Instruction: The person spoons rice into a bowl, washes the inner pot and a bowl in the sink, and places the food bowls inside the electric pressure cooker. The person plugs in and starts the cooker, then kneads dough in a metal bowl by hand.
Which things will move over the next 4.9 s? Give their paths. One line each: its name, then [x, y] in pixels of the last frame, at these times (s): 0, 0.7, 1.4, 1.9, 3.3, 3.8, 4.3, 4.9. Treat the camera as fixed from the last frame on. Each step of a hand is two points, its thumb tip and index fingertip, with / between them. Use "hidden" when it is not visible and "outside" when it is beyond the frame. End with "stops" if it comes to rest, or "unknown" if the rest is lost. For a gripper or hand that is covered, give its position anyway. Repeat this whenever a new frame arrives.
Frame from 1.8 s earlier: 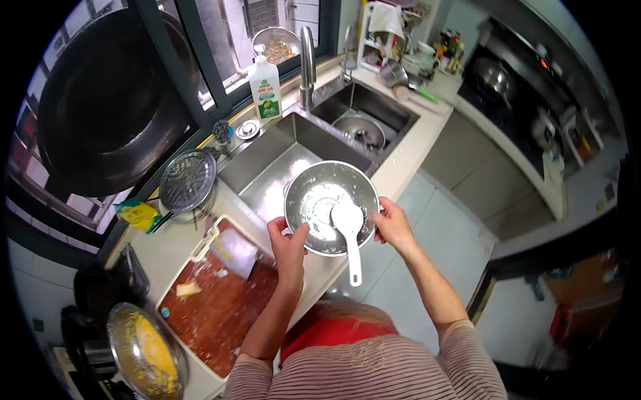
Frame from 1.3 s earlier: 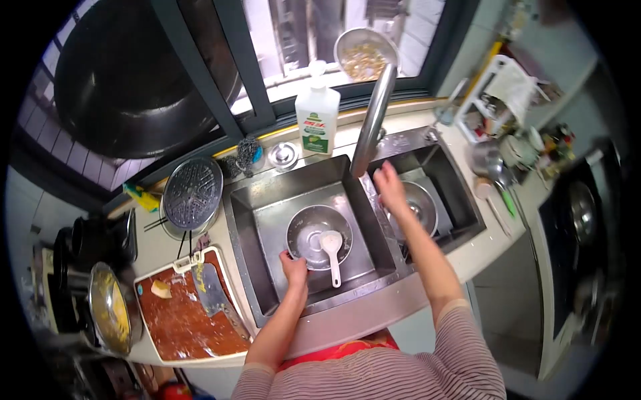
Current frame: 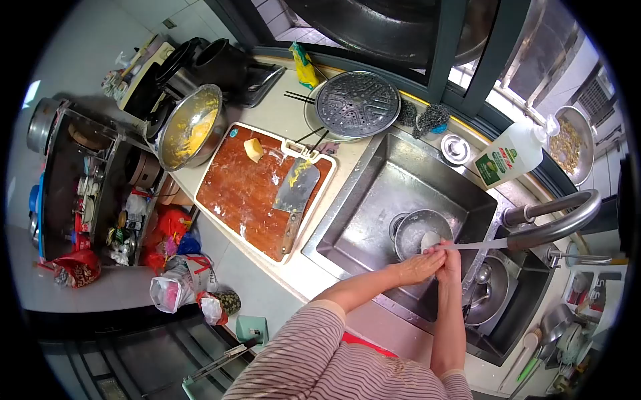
white plastic rice paddle: [430, 243] [429, 243] [415, 246] [428, 234] [423, 241] [424, 252] stops
left hand: [434, 267]/[441, 257] [423, 251]/[424, 245] [384, 238]/[381, 230] [396, 243]/[398, 226] [388, 237]/[391, 221] [438, 258]/[441, 247] [443, 234]/[441, 235] [440, 245]/[432, 245]
right hand: [443, 240]/[440, 241] [434, 249]/[434, 250] [410, 254]/[433, 242] [430, 244]/[437, 239] [430, 247]/[435, 241] [443, 242]/[437, 242] [444, 237]/[440, 231] [472, 239]/[472, 237]

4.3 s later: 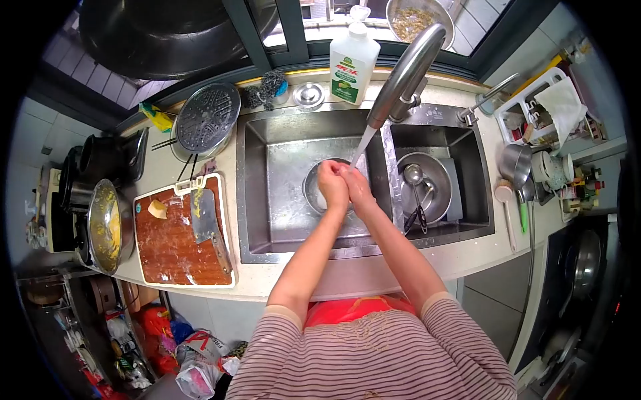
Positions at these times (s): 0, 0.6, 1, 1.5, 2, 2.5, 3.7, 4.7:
black inner pot with wire rack: [70, 175] [70, 175] [70, 175] [70, 175] [70, 175] [70, 175] [73, 178] [89, 278]
left hand: [338, 166]/[338, 168] [349, 177]/[342, 182] [320, 198]/[315, 181] [258, 153]/[271, 147] [232, 270]/[226, 257] [119, 331]/[113, 328] [60, 193]/[58, 194] [70, 262]/[67, 259]
right hand: [341, 167]/[336, 166] [368, 152]/[369, 152] [420, 80]/[424, 80] [407, 182]/[380, 173] [276, 260]/[273, 248] [132, 354]/[128, 352] [70, 173]/[70, 166] [82, 317]/[82, 307]

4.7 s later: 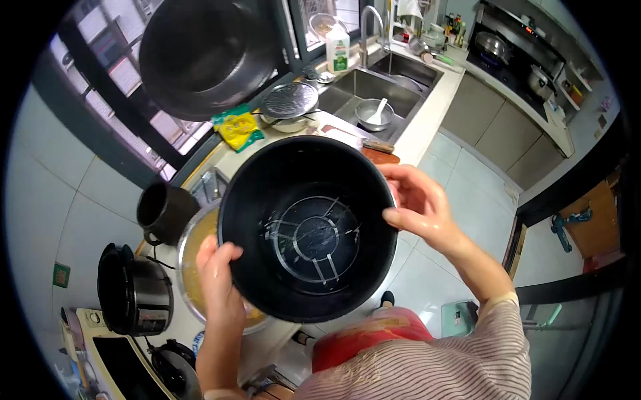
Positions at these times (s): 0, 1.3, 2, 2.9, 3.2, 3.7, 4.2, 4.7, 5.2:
black inner pot with wire rack: [309, 229] [410, 78] [412, 58] [404, 65] [401, 68] [402, 68] [410, 66] stops
left hand: [238, 253]/[231, 246] [431, 90]/[423, 88] [403, 67]/[395, 61] [415, 70]/[410, 71] [412, 74]/[406, 78] [414, 74]/[406, 75] [421, 72]/[412, 74] [420, 73]/[411, 77] [419, 77]/[409, 82]
right hand: [386, 218]/[377, 172] [418, 66]/[407, 61] [431, 58]/[422, 50] [394, 50]/[388, 49] [397, 58]/[392, 56] [389, 11]/[381, 14] [405, 26]/[399, 28] [423, 66]/[415, 61] [426, 65]/[421, 64]

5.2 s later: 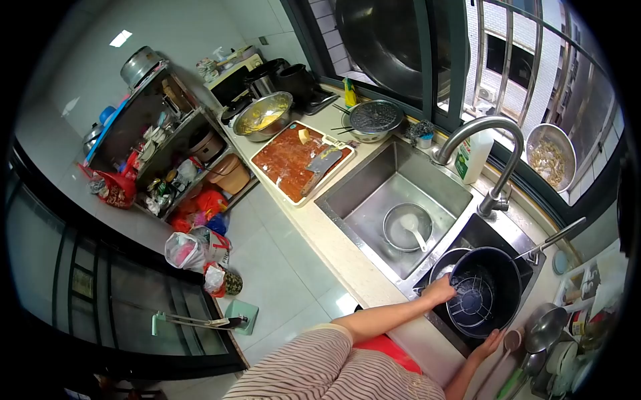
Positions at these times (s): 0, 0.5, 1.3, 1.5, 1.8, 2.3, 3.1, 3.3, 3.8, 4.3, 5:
black inner pot with wire rack: [484, 292] [483, 294] [482, 293] [482, 293] [480, 294] [481, 294] [481, 294] [482, 294] [482, 281] [479, 280] [473, 284]

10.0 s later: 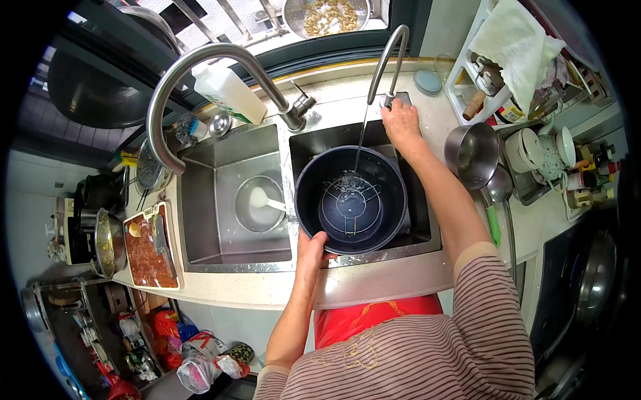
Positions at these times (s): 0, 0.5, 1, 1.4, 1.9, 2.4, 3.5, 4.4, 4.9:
black inner pot with wire rack: [351, 199] [350, 199] [351, 200] [345, 207] [209, 287] [129, 335] [65, 272] [71, 214] [67, 225]
left hand: [324, 237]/[318, 217] [325, 238]/[319, 217] [325, 234]/[320, 215] [319, 240]/[316, 226] [211, 310]/[210, 290] [148, 352]/[145, 341] [71, 285]/[70, 279] [71, 223]/[71, 219] [86, 251]/[89, 249]
right hand: [389, 117]/[389, 116] [389, 117]/[389, 116] [389, 112]/[394, 107] [388, 185]/[389, 172] [255, 256]/[250, 235] [124, 311]/[121, 301] [64, 257]/[63, 250] [75, 201]/[75, 195] [81, 256]/[81, 248]

